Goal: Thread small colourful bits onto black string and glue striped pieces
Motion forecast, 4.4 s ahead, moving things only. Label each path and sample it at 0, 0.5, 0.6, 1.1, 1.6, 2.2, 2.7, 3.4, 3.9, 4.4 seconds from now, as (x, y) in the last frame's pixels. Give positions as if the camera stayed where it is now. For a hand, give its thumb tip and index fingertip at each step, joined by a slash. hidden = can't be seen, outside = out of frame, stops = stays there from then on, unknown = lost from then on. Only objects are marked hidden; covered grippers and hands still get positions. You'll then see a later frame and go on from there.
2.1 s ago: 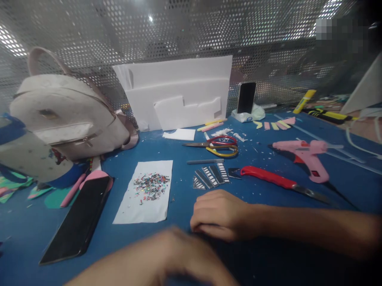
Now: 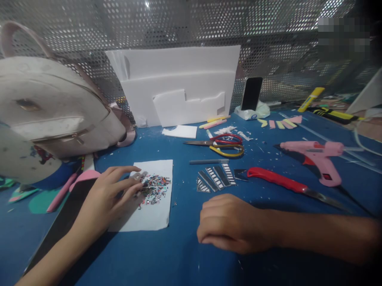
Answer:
left hand: (139, 185)/(143, 187) (140, 189)/(152, 192) (140, 190)/(153, 193) (139, 188)/(144, 193) (137, 188)/(150, 191) (133, 188)/(147, 190) (132, 186)/(144, 188) (130, 188)/(140, 195) (131, 186)/(141, 192) (141, 194)/(157, 184)

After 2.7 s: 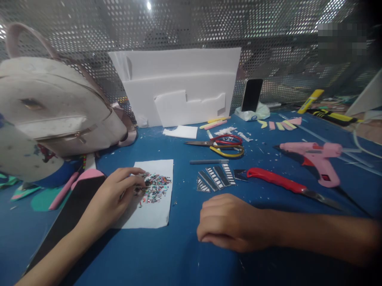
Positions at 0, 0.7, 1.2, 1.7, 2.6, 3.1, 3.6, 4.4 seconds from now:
left hand: (133, 185)/(145, 187) (131, 186)/(140, 194) (132, 184)/(142, 191) (142, 193)/(157, 183) (135, 185)/(150, 177) (133, 178)/(141, 175) (138, 183)/(145, 180) (138, 184)/(142, 178)

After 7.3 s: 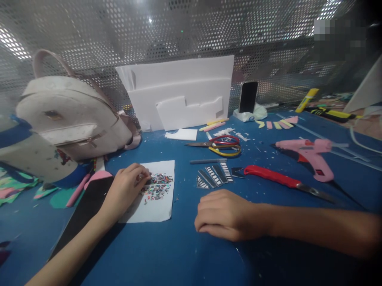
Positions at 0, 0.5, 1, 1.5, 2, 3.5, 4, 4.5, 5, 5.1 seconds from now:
thin black string: hidden hidden (225, 225) (204, 201) (205, 199) (202, 203) stops
tiny coloured bead: hidden hidden (198, 214) (189, 206) stops
left hand: (150, 176)/(149, 179) (151, 177)/(147, 179) (194, 211)/(196, 207) (184, 206)/(184, 197) (185, 206)/(184, 196) (184, 206)/(182, 191) (182, 207)/(180, 190) stops
right hand: (203, 229)/(202, 234) (203, 224)/(201, 228) (206, 200)/(205, 203) (209, 199)/(209, 201) (210, 197)/(212, 200) (212, 201)/(212, 204) stops

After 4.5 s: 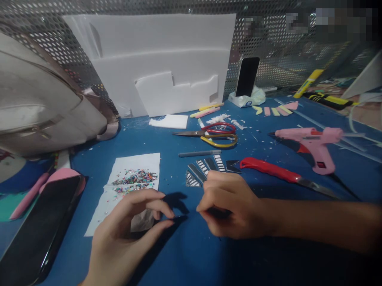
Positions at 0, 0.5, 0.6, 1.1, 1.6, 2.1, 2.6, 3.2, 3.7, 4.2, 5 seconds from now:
thin black string: (192, 212) (192, 212) (192, 212) (190, 216) (186, 232) (186, 231) (195, 237) (190, 245) hidden hidden hidden
left hand: (167, 216)/(161, 196) (165, 216)/(160, 197) (164, 216)/(159, 197) (170, 218)/(168, 202) (183, 229)/(184, 216) (183, 239)/(187, 224) (183, 250)/(199, 262) (187, 253)/(192, 258) outside (131, 178)/(136, 180) (137, 177)/(136, 181)
right hand: (205, 209)/(207, 214) (204, 210)/(208, 215) (204, 210)/(207, 215) (200, 213)/(201, 216) (192, 228)/(195, 228) (194, 227)/(196, 228) (201, 220)/(199, 220) (189, 242)/(188, 235) (189, 229)/(191, 229) (188, 230)/(191, 228) (189, 232)/(191, 233)

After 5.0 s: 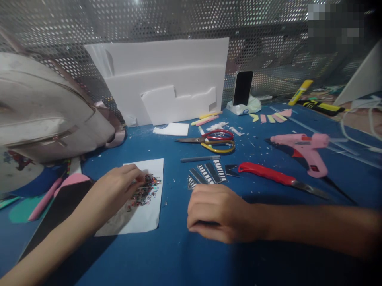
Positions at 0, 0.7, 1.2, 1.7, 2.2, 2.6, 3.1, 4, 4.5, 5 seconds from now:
thin black string: hidden hidden (187, 206) (187, 207) (187, 207) (187, 207) (186, 208) (188, 222) (188, 231) (189, 225)
tiny coloured bead: hidden (172, 208) (172, 208) (176, 212) (175, 211) (175, 211) (176, 211) (185, 223) hidden hidden
left hand: (143, 181)/(142, 185) (165, 203)/(162, 198) (166, 206)/(164, 199) (170, 212)/(168, 204) (170, 211)/(168, 203) (171, 210)/(168, 203) (171, 211)/(168, 204) (179, 223)/(181, 228) (183, 234)/(188, 247) (184, 242)/(192, 253)
right hand: (191, 229)/(193, 231) (193, 205)/(197, 209) (195, 204)/(199, 207) (195, 206)/(200, 208) (195, 206)/(201, 208) (194, 206)/(201, 209) (194, 208)/(201, 210) (192, 219)/(198, 224) (192, 228)/(190, 231) (192, 216)/(187, 217)

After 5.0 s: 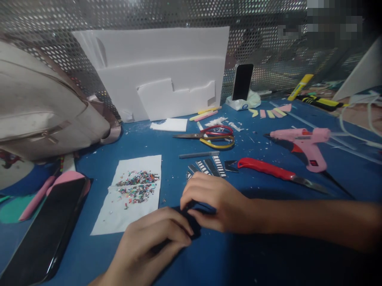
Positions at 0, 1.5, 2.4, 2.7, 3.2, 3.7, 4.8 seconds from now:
left hand: (183, 239)/(192, 251) (137, 174)/(142, 170) (133, 173)/(141, 166) (134, 172)/(141, 165) (134, 172)/(141, 166) (136, 172)/(142, 167) (137, 172)/(143, 169)
right hand: (192, 213)/(186, 214) (190, 220)/(188, 223) stops

